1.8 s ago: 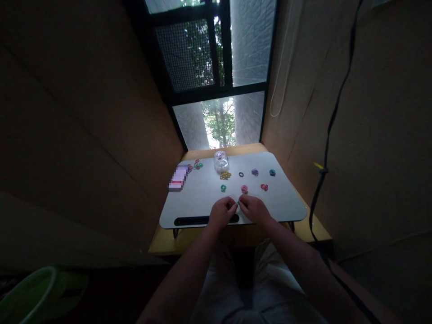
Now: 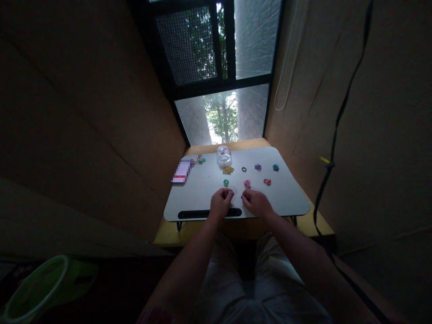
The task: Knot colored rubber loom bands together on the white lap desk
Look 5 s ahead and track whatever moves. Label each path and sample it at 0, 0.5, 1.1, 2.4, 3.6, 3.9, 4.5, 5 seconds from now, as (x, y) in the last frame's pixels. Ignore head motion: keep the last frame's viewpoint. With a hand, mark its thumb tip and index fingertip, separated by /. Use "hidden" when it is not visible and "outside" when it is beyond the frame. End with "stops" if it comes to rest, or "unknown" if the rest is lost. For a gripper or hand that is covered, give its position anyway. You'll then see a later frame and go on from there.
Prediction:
green loom band: (233, 193) (230, 191) (227, 190) (223, 182) hidden hidden hidden hidden
left hand: (233, 193)/(232, 193) (229, 189)/(231, 193) (227, 189)/(224, 190) (222, 179)/(221, 179) (228, 183)/(229, 179) (228, 183)/(230, 181) (229, 185)/(228, 181) (210, 176)/(210, 182)

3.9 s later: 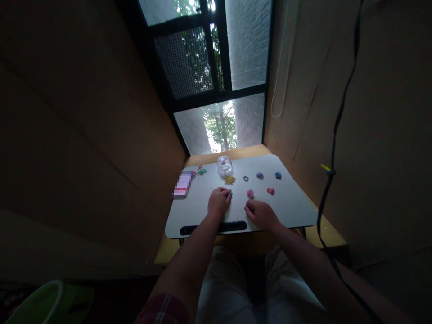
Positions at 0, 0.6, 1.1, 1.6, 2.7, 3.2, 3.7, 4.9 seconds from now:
green loom band: hidden hidden hidden hidden hidden (206, 193) (234, 205) (245, 206)
left hand: (231, 194)/(233, 192) (233, 197)/(231, 192) (212, 188)/(212, 194) (215, 186)/(207, 180) (206, 178)/(205, 174) (206, 191)/(203, 190) (233, 203)/(232, 200) (244, 206)/(244, 206)

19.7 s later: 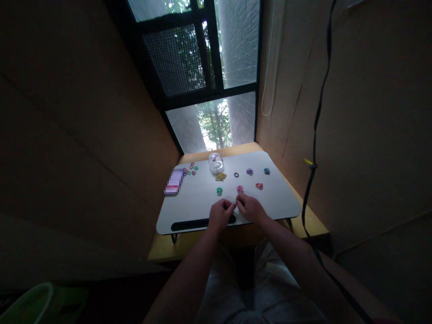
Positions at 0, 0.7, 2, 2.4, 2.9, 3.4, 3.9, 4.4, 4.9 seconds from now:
green loom band: (236, 203) (236, 202) (233, 202) (225, 195) (221, 190) hidden hidden hidden hidden
left hand: (236, 203)/(232, 208) (234, 202)/(232, 208) (233, 203)/(230, 204) (224, 196)/(223, 194) (219, 189)/(219, 187) (212, 186)/(213, 184) (216, 188)/(216, 186) (221, 191)/(222, 186) (221, 191)/(221, 185)

